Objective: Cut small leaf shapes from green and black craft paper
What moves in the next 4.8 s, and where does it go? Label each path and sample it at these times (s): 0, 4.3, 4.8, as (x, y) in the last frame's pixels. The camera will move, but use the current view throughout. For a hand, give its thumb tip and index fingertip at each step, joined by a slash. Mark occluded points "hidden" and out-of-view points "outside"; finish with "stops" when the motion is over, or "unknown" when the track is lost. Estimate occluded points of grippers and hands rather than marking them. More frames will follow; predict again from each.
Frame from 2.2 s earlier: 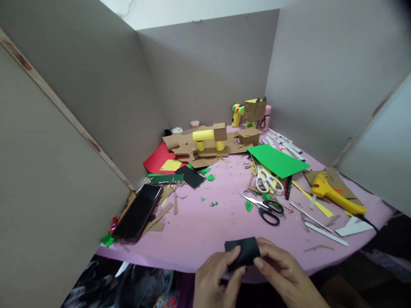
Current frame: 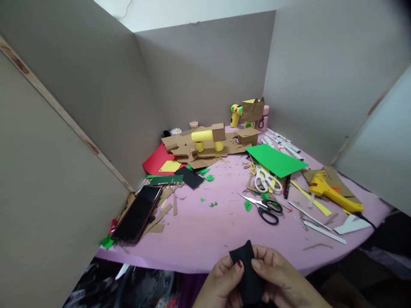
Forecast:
folded black craft paper: (247, 270) (226, 250) (235, 256)
left hand: (246, 261)/(260, 263) (221, 244)/(219, 229) (230, 250)/(232, 232)

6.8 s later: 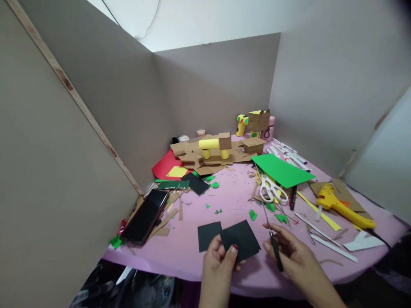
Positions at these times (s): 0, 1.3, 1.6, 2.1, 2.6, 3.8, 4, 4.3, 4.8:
folded black craft paper: (240, 241) (254, 262) (258, 275) (249, 263) (250, 267) (251, 274) (252, 276) (251, 276) (248, 272)
left hand: (242, 244)/(234, 237) (250, 261)/(245, 264) (251, 290)/(264, 279) (243, 263)/(241, 277) (247, 265)/(234, 261) (251, 270)/(246, 284) (252, 270)/(248, 284) (251, 267)/(247, 282) (261, 274)/(249, 267)
right hand: (266, 245)/(263, 228) (256, 263)/(261, 268) (260, 269)/(259, 276) (258, 264)/(258, 285) (256, 267)/(263, 292) (255, 266)/(269, 291) (254, 267)/(265, 289) (253, 266)/(259, 285) (252, 263)/(252, 275)

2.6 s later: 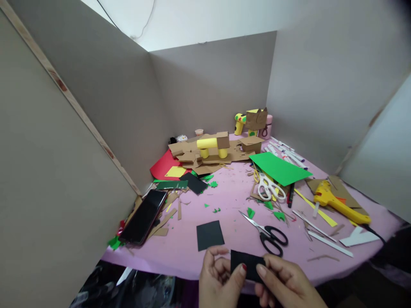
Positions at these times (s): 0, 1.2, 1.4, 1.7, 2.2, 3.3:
folded black craft paper: (248, 265) (248, 272) (249, 274) (249, 274) (246, 270) (246, 259)
left hand: (245, 263)/(232, 259) (249, 267)/(245, 281) (250, 268)/(246, 281) (248, 265)/(245, 280) (258, 272)/(247, 265) (227, 252)/(231, 258)
right hand: (253, 265)/(260, 289) (252, 264)/(266, 288) (251, 265)/(262, 286) (251, 264)/(256, 282) (250, 261)/(250, 273) (253, 252)/(264, 273)

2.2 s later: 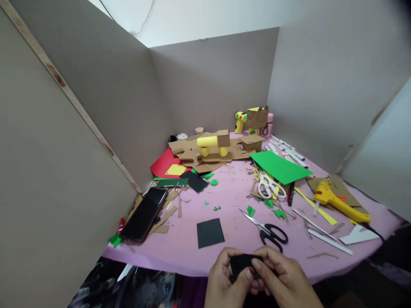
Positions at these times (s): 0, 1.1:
folded black craft paper: (246, 267) (246, 256)
left hand: (258, 269)/(247, 263) (227, 249)/(231, 255)
right hand: (250, 259)/(250, 270) (253, 249)/(264, 271)

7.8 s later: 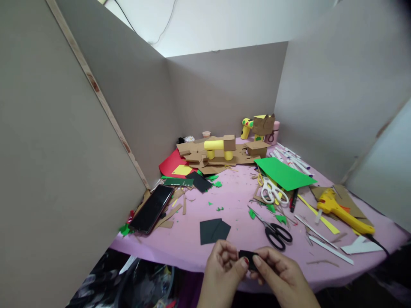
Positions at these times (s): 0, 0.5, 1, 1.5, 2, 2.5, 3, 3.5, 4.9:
folded black craft paper: (249, 260) (247, 258) (246, 259) (247, 259) (249, 263) (247, 261) (245, 256) (250, 266) (253, 271)
left hand: (248, 259)/(238, 257) (248, 256)/(242, 263) (247, 252)/(243, 265) (245, 253)/(243, 264) (247, 255)/(245, 269) (253, 265)/(246, 272) (245, 260)/(239, 248) (244, 263)/(240, 249) (254, 269)/(251, 279)
right hand: (251, 255)/(249, 268) (249, 257)/(256, 272) (249, 258)/(257, 271) (249, 255)/(253, 267) (249, 254)/(252, 268) (251, 256)/(254, 273) (250, 259)/(256, 280) (249, 258)/(260, 279) (255, 271)/(262, 289)

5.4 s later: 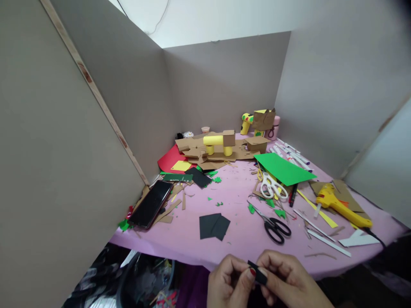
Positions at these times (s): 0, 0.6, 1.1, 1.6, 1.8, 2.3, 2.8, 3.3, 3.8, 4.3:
folded black craft paper: (258, 273) (256, 269) (258, 276) (259, 274) (258, 269) (248, 246) (247, 242) (247, 241) (249, 245) (253, 250)
left hand: (253, 268)/(251, 282) (253, 266)/(249, 278) (253, 276)/(254, 286) (253, 273)/(251, 281) (253, 276)/(253, 273) (242, 249)/(249, 255) (241, 245)/(243, 250) (243, 243)/(244, 240) (243, 246)/(247, 244) (249, 249)/(250, 252)
right hand: (256, 269)/(260, 284) (257, 281)/(255, 286) (262, 269)/(263, 287) (257, 286)/(254, 269) (261, 274)/(259, 273) (257, 249)/(251, 253) (255, 241)/(252, 249) (254, 240)/(249, 243) (254, 243)/(252, 251) (257, 245)/(262, 266)

